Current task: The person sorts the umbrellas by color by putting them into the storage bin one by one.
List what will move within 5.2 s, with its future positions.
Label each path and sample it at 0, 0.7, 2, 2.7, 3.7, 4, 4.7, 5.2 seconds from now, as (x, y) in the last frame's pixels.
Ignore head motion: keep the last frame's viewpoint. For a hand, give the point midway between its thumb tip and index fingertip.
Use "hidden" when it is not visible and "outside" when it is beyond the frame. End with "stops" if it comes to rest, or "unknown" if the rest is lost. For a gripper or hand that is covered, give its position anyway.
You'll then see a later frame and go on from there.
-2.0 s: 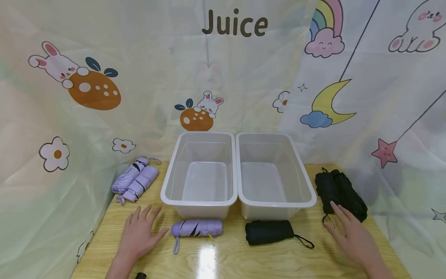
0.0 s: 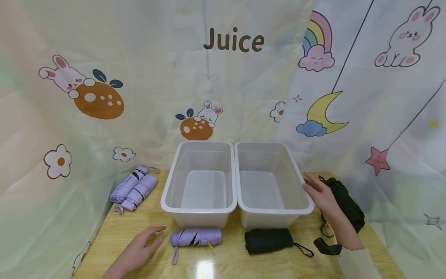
purple folded umbrella: (139, 193) (139, 193) (147, 186) (152, 191) (160, 150) (184, 148) (206, 159) (210, 162)
left hand: (164, 236) (159, 222) (150, 185) (157, 186) (168, 147) (193, 146) (218, 160) (221, 164)

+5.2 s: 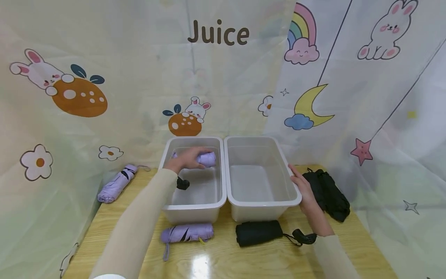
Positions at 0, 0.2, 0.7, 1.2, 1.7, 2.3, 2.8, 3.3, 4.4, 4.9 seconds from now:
purple folded umbrella: (199, 159) (200, 162) (198, 164) (200, 168) (198, 172) stops
purple folded umbrella with black streaks: (117, 184) (117, 184) (117, 184) (117, 184) (117, 184) (117, 184) (117, 184) (117, 184) (123, 178) (131, 178)
left hand: (210, 160) (212, 165) (210, 168) (211, 172) (211, 165) (185, 144) (138, 153) (117, 173) (124, 183) (131, 181)

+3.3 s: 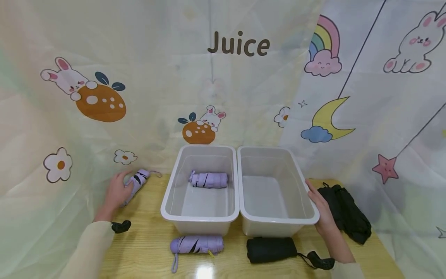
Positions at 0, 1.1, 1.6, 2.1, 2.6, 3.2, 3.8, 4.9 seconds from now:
purple folded umbrella with black streaks: (135, 185) (138, 184) (145, 184) (155, 169) (168, 156) (194, 165) (209, 170) (215, 188)
left hand: (131, 177) (137, 187) (143, 186) (151, 171) (164, 159) (193, 167) (208, 172) (212, 190)

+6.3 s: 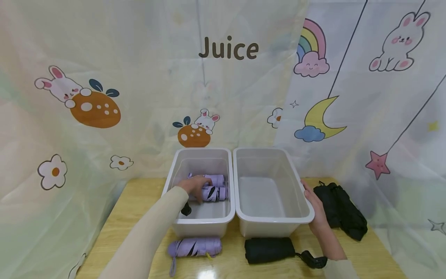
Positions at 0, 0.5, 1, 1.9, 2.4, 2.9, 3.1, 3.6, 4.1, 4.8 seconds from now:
left hand: (207, 196) (209, 192) (211, 178) (212, 259) (238, 260) (257, 259) (260, 257) (257, 255) (227, 255) (200, 255)

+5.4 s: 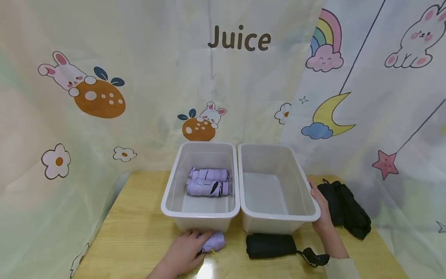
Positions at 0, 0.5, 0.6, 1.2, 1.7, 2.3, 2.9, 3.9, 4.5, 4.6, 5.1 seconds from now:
purple folded umbrella with yellow tag: (204, 244) (205, 242) (206, 242) (208, 229) (205, 174) (212, 161) (212, 169) (213, 174) stops
left hand: (211, 245) (216, 244) (216, 244) (220, 235) (215, 178) (224, 162) (222, 172) (220, 170) (194, 150) (183, 153) (174, 165)

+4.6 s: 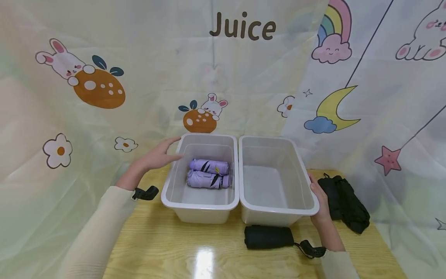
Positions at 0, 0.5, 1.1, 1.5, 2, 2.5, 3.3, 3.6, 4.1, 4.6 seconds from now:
black folded umbrella: (331, 197) (331, 197) (331, 197) (331, 197) (328, 193) (325, 190) (328, 161) (305, 141) (268, 146) (262, 158)
left hand: (183, 146) (174, 158) stops
right hand: (312, 179) (313, 179) (312, 179) (323, 179) (332, 188) (327, 187) (327, 158) (301, 140) (264, 146) (259, 157)

